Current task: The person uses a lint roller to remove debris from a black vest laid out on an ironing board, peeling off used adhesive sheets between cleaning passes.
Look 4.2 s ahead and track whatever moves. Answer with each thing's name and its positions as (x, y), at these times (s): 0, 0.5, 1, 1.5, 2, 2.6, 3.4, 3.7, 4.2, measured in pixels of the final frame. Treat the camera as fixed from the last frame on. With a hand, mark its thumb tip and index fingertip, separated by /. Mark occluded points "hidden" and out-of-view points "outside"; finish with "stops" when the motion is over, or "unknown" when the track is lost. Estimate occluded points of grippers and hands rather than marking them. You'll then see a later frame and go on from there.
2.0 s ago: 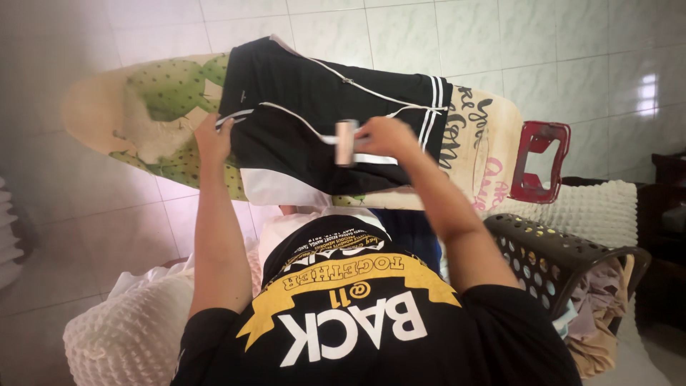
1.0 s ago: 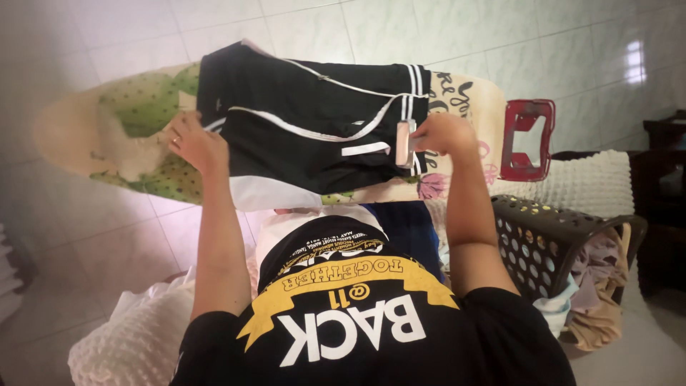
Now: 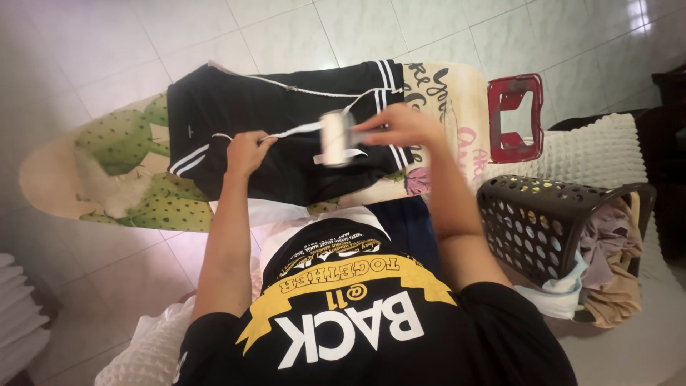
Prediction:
lint roller with gray handle: (343, 137) (399, 139) (365, 117) (361, 114) (365, 156) (371, 169) (312, 164) (251, 178) (269, 174)
left hand: (278, 141)/(269, 138) (263, 128)/(257, 143) (268, 129)/(259, 142) (269, 129)/(259, 143) (272, 126)/(263, 140) (283, 133)/(270, 132) (198, 168)/(173, 170) (221, 190)/(204, 186) (207, 198)/(212, 193)
right hand: (368, 143)/(355, 130) (412, 141)/(407, 132) (382, 125)/(379, 114) (376, 123)/(374, 112) (380, 169)/(376, 155) (394, 183)/(385, 168) (334, 172)/(323, 159) (263, 186)/(257, 175) (274, 180)/(273, 174)

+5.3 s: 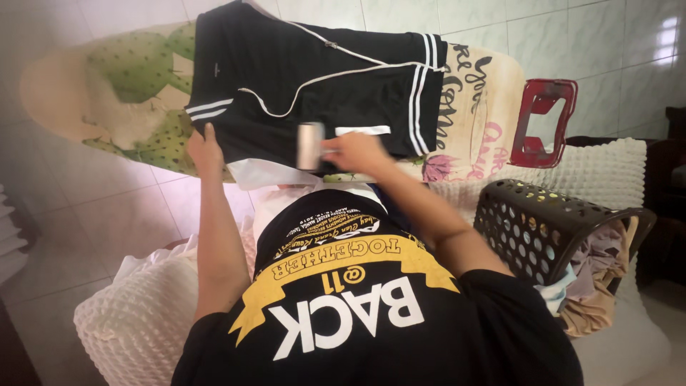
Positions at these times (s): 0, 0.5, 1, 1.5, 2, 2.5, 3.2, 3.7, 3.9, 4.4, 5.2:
lint roller with gray handle: (317, 147) (411, 145) (397, 92) (462, 23) (437, 22) (428, 119) (503, 52) (492, 58) (506, 74) stops
black varsity jacket with white sleeves: (309, 94) (304, 100) (304, 98) (308, 95) (318, 92) (316, 111) (330, 107) (327, 103) (329, 104) (365, 121) (394, 165)
left hand: (211, 125)/(205, 130) (202, 124)/(201, 129) (202, 123)/(191, 121) (186, 72)/(169, 60) (219, 60)/(209, 50) (210, 151)/(207, 144) (236, 115)/(223, 91) (245, 96)/(209, 81) (257, 115)/(235, 109) (330, 171)/(349, 153) (342, 191)/(349, 169)
right hand: (326, 159)/(323, 148) (415, 154)/(415, 142) (402, 115)/(400, 97) (438, 64)/(443, 71) (420, 72)/(430, 68) (422, 153)/(428, 150) (463, 97)/(476, 89) (450, 101)/(472, 82) (410, 94)/(417, 80) (354, 141)/(347, 130) (442, 195)/(417, 154)

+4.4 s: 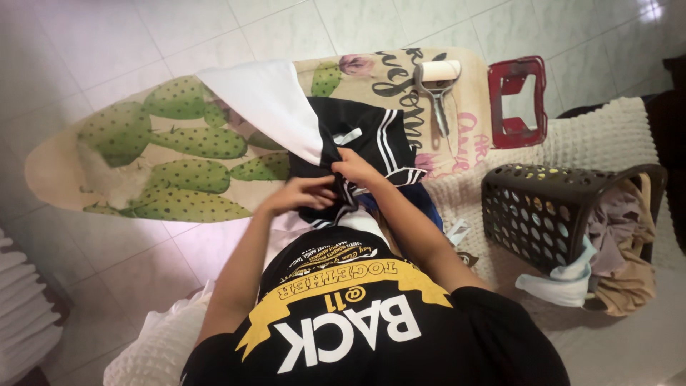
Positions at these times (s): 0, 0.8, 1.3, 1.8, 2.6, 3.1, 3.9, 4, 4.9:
lint roller with gray handle: (437, 86) (437, 86) (437, 86) (437, 86) (437, 86) (437, 86) (437, 86) (437, 86) (365, 69)
black varsity jacket with white sleeves: (338, 148) (370, 185) (308, 178) (302, 160) (291, 149) (282, 142) (297, 135) (299, 135) (293, 131)
left hand: (313, 202)/(329, 181) (331, 217)/(334, 195) (212, 247)/(215, 229) (205, 206)/(200, 179) (188, 140)/(187, 137) (172, 104)/(157, 106) (202, 175)/(199, 176) (205, 179)/(199, 183) (202, 166)/(195, 169)
right hand: (332, 169)/(323, 160) (415, 208)/(384, 174) (379, 133)/(373, 126) (415, 73)/(398, 73) (365, 61)/(357, 67) (378, 43)/(389, 38) (411, 166)/(412, 163) (413, 169)/(430, 168) (382, 111)/(384, 113)

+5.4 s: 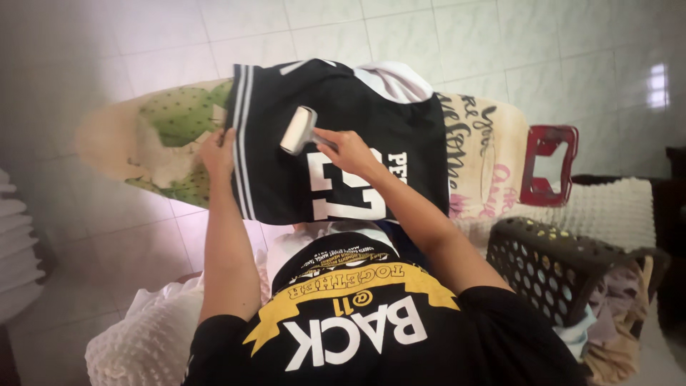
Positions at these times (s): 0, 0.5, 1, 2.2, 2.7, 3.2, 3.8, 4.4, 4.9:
lint roller with gray handle: (304, 132) (302, 122) (293, 123) (258, 174) (307, 197) (303, 206) (362, 207) (386, 140) (426, 136)
black varsity jacket with white sleeves: (338, 142) (336, 143) (336, 141) (338, 142) (342, 137) (348, 139) (352, 143) (330, 144) (324, 142)
left hand: (231, 130)/(226, 133) (231, 130)/(230, 131) (232, 129)/(231, 131) (237, 130)/(234, 129) (257, 186)/(244, 191) (247, 177)/(240, 176) (251, 178)/(248, 180) (238, 156)/(233, 156) (234, 154)/(228, 153)
right hand: (319, 147)/(314, 128) (315, 127)/(310, 114) (316, 133)/(313, 117) (283, 181)/(274, 166) (334, 205)/(324, 192) (327, 217)/(315, 207) (372, 220)/(362, 202) (386, 152)/(387, 137) (412, 140)/(412, 134)

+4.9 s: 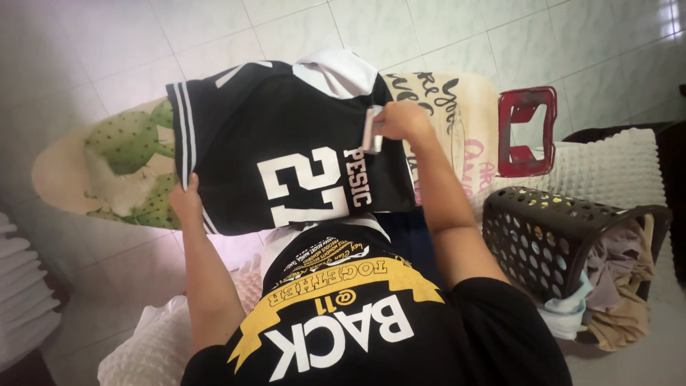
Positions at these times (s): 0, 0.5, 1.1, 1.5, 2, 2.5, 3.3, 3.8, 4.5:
lint roller with gray handle: (375, 129) (312, 109) (414, 157) (398, 136) (407, 216) (390, 197) (383, 114) (429, 32) (301, 167)
black varsity jacket with white sleeves: (287, 144) (287, 146) (312, 142) (309, 148) (307, 154) (300, 153) (293, 153) (298, 142) (292, 147)
left hand: (195, 175)/(190, 174) (199, 174)/(194, 179) (298, 153)/(289, 141) (290, 150)/(286, 149) (272, 145)/(267, 145) (270, 151)/(265, 151) (223, 181)/(210, 180) (179, 86)/(160, 78) (214, 186)/(212, 194)
right hand: (369, 130)/(370, 123) (325, 121)/(318, 107) (420, 164)/(416, 153) (408, 151)/(407, 135) (414, 226)/(411, 212) (401, 212)/(392, 192) (382, 147)/(391, 143) (408, 41)/(416, 41) (330, 174)/(319, 152)

